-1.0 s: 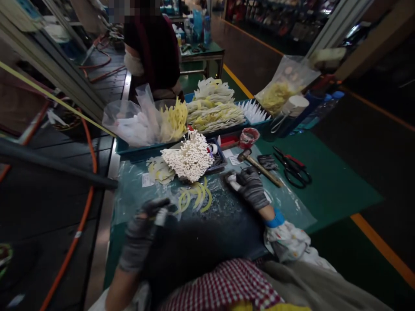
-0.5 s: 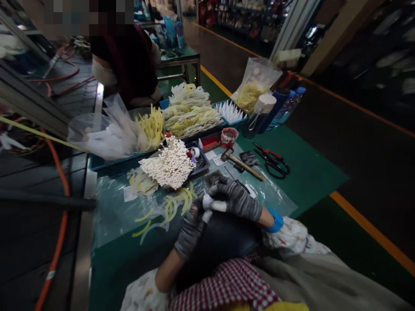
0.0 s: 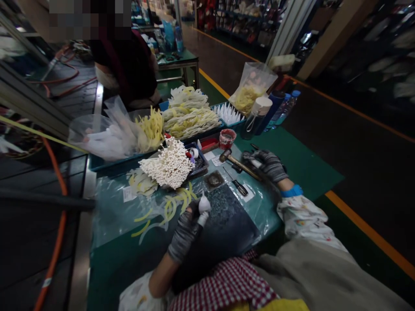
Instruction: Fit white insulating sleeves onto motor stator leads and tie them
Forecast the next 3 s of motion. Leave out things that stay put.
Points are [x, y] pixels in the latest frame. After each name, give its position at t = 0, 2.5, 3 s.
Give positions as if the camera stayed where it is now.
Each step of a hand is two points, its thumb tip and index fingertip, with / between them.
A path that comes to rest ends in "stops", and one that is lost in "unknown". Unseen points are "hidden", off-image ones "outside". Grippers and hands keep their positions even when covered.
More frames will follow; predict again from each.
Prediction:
left hand: [205, 212]/[204, 201] [215, 212]/[210, 209] [209, 209]/[202, 204]

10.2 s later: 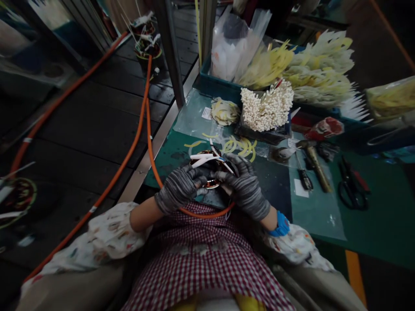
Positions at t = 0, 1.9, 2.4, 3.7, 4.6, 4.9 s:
curved green circuit board with white ties: hidden hidden [229, 179] [233, 171] [223, 178] [229, 169]
curved white insulating strip: hidden hidden [193, 143] [236, 177] hidden hidden
left hand: [207, 187]/[205, 179] [189, 142]/[184, 142] [200, 135]/[197, 133] [225, 189]/[230, 186] [225, 175]/[216, 169] [202, 156]/[195, 146]

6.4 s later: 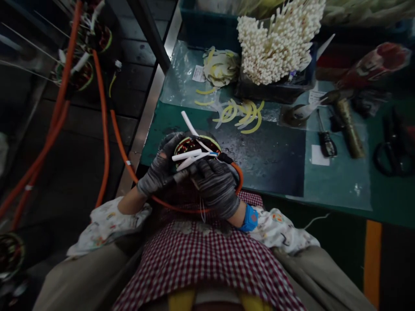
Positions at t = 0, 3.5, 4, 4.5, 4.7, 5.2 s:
motor stator with orange cable: [196, 157] [206, 141] [208, 141] [207, 144] stops
left hand: [190, 170]/[184, 136] [196, 155]/[209, 152] [206, 159]/[212, 149] [213, 157]/[211, 152] [211, 154]/[212, 150] [214, 156]/[213, 150]
right hand: [192, 172]/[191, 167] [272, 82]/[278, 80] unknown

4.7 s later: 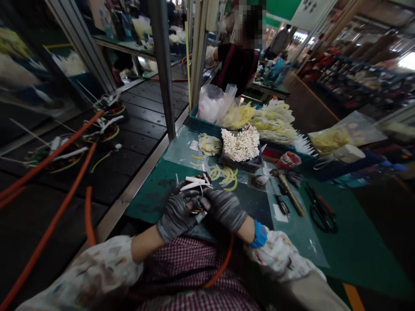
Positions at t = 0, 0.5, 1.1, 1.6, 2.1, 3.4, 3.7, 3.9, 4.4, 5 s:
curved green circuit board with white ties: [203, 206] [203, 205] [203, 205] [204, 204] [206, 204] [208, 195] [208, 196] [208, 194] [208, 193] [209, 191]
left hand: [202, 208]/[203, 204] [204, 210]/[202, 205] [204, 210]/[201, 206] [189, 210]/[197, 208] [181, 210]/[192, 209] [198, 209]/[197, 204] [197, 209]/[198, 203] [197, 209]/[198, 202] [197, 211]/[200, 202] [199, 208]/[199, 201]
right hand: [199, 200]/[200, 201] [209, 203]/[207, 200] [204, 221]/[203, 221] [211, 185]/[212, 175] [202, 179]/[201, 170] [230, 222]/[219, 236] [214, 245]/[202, 254] [201, 228]/[199, 222] [204, 192]/[199, 194] [199, 213]/[196, 211]

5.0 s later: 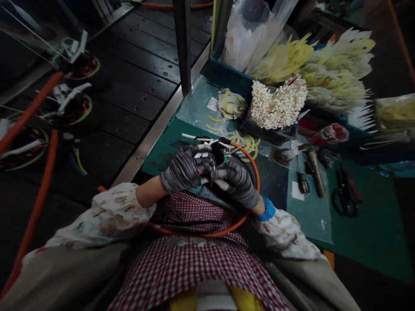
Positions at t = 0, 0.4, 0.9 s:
left hand: [213, 173]/[214, 166] [211, 172]/[212, 165] [185, 154]/[195, 145]
right hand: [213, 178]/[210, 176] [207, 170]/[204, 174] [292, 158]/[299, 157]

